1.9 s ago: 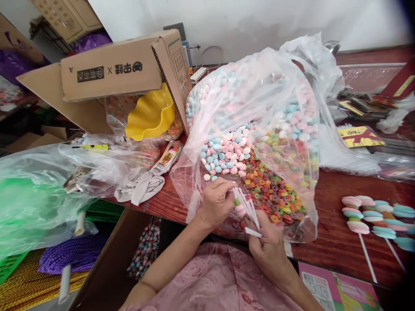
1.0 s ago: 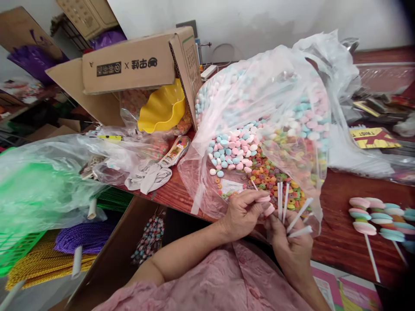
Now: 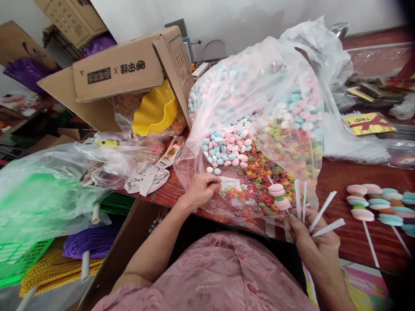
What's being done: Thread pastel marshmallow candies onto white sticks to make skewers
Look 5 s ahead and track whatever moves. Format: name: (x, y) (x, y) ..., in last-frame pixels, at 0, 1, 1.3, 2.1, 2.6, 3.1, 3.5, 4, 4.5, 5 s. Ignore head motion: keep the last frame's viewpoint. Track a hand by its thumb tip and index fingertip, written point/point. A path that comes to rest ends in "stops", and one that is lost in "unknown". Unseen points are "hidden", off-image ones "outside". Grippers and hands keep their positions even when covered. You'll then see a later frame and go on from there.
bunch of white sticks: (312, 213) (276, 215) (270, 217) (272, 215) (271, 215) (294, 208) (299, 209) (298, 210) (298, 210) (293, 211)
pink marshmallow skewer: (279, 197) (254, 206) (246, 206) (246, 203) (248, 203) (268, 201) (274, 201) (273, 201) stops
left hand: (218, 184)/(222, 184) (227, 194)/(228, 189) (232, 190)/(226, 180) (231, 189)/(231, 179) (242, 189)/(232, 169) (239, 171)/(240, 164) (229, 154)/(231, 157) (239, 169)/(239, 172) (215, 172)/(216, 173) (223, 187)/(224, 190)
right hand: (288, 216)/(287, 216) (269, 225)/(265, 224) (265, 225)/(258, 222) (263, 221)/(257, 215) (263, 220)/(257, 219) (276, 216)/(274, 211) (284, 217)/(281, 218) stops

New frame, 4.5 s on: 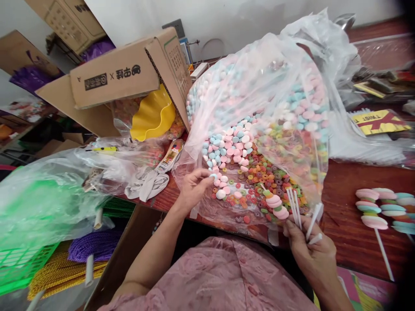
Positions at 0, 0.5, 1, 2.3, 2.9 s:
bunch of white sticks: (303, 218) (297, 218) (298, 218) (274, 227) (267, 222)
pink marshmallow skewer: (276, 206) (273, 208) (275, 210) (252, 210) (245, 205)
left hand: (214, 178)/(215, 179) (222, 193)/(223, 197) (224, 192)/(226, 194) (235, 189)/(235, 180) (233, 190)/(239, 185)
right hand: (287, 223)/(285, 224) (286, 226)/(283, 225) (286, 226)/(282, 224) (270, 230)/(263, 224) (263, 224)/(255, 216)

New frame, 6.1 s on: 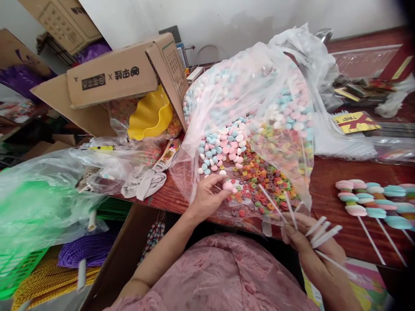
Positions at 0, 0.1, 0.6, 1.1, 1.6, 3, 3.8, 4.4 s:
bunch of white sticks: (316, 230) (297, 228) (283, 228) (278, 222) (269, 220) (297, 219) (287, 221) (282, 222)
pink and white marshmallow skewer: (272, 203) (255, 204) (248, 208) (248, 208) (242, 200) (274, 208) (268, 210) (265, 209)
left hand: (231, 190)/(231, 181) (237, 196)/(234, 184) (239, 198)/(233, 186) (239, 194)/(239, 193) (238, 191)/(234, 180) (224, 180)/(228, 184) (232, 199)/(237, 194) (217, 181)/(225, 181)
right hand: (287, 227)/(281, 218) (275, 230)/(267, 219) (270, 234)/(259, 221) (263, 229)/(254, 219) (253, 224)/(243, 213) (280, 223)/(274, 215) (275, 225)/(267, 212) (273, 225)/(264, 212)

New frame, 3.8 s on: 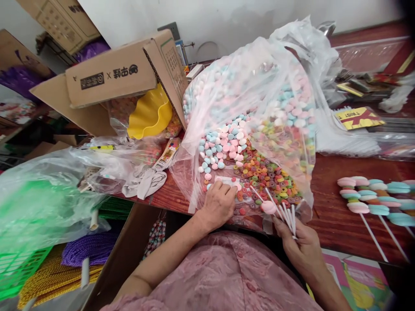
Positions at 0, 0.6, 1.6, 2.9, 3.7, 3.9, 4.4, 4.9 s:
bunch of white sticks: (287, 218) (282, 219) (274, 227) (306, 214) (265, 206) (274, 207) (270, 218) (270, 224)
pink and white marshmallow skewer: (268, 207) (265, 207) (251, 212) (282, 203) (255, 196) (259, 198) (254, 204) (258, 209)
left hand: (232, 197)/(237, 191) (217, 179)/(225, 179) (231, 192)/(228, 185) (237, 186)/(238, 191) (230, 177)/(232, 173) (231, 182)/(233, 183) (235, 188)/(237, 179) (237, 191)/(238, 183)
right hand: (275, 222)/(268, 209) (273, 223)/(265, 209) (262, 229)/(251, 218) (285, 216)/(279, 208) (267, 209)/(255, 204) (269, 210)/(259, 206) (267, 218)/(254, 213) (277, 227)/(260, 218)

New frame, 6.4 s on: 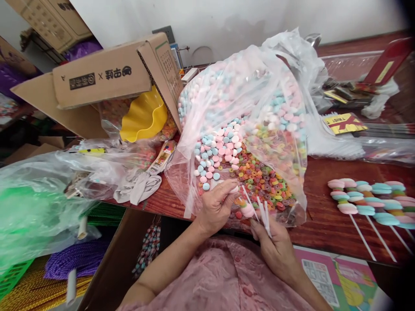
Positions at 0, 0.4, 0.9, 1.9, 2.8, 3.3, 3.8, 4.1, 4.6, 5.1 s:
bunch of white sticks: (263, 216) (275, 218) (280, 217) (288, 214) (288, 218) (283, 219) (307, 208) (294, 215) (288, 218) (282, 222)
pink and white marshmallow skewer: (246, 208) (252, 207) (255, 207) (262, 207) (256, 207) (254, 208) (276, 197) (264, 202) (260, 204) (256, 207)
pale pink marshmallow: (235, 191) (241, 194) (247, 196) (257, 200) (253, 200) (252, 201) (273, 192) (261, 198) (256, 199) (251, 203)
left hand: (239, 196)/(242, 186) (240, 199)/(247, 192) (260, 206)/(264, 204) (247, 185)/(245, 183) (248, 196)/(252, 193) (248, 199)/(254, 195) (208, 185)/(208, 187) (209, 183)/(211, 185) (210, 186)/(212, 191) (213, 182)/(219, 179)

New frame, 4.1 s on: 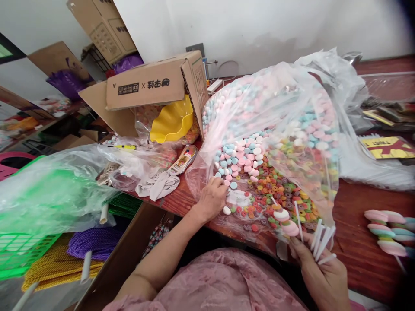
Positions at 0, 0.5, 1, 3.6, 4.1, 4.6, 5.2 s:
bunch of white sticks: (321, 240) (313, 242) (306, 245) hidden hidden (288, 270) (288, 260)
pink and white marshmallow skewer: (285, 220) (280, 222) (275, 224) hidden hidden hidden hidden
pale pink marshmallow: (281, 215) (276, 215) (271, 218) hidden hidden hidden hidden
pink marshmallow: hidden hidden hidden hidden hidden (239, 211) (251, 203)
left hand: (226, 190)/(228, 193) (227, 194)/(228, 199) (230, 190)/(237, 188) (219, 186)/(219, 189) (227, 210)/(226, 216) (247, 220)/(244, 206) (256, 207)/(255, 201)
right hand: (290, 238)/(286, 233) (288, 239)/(282, 234) (285, 243)/(278, 236) unknown

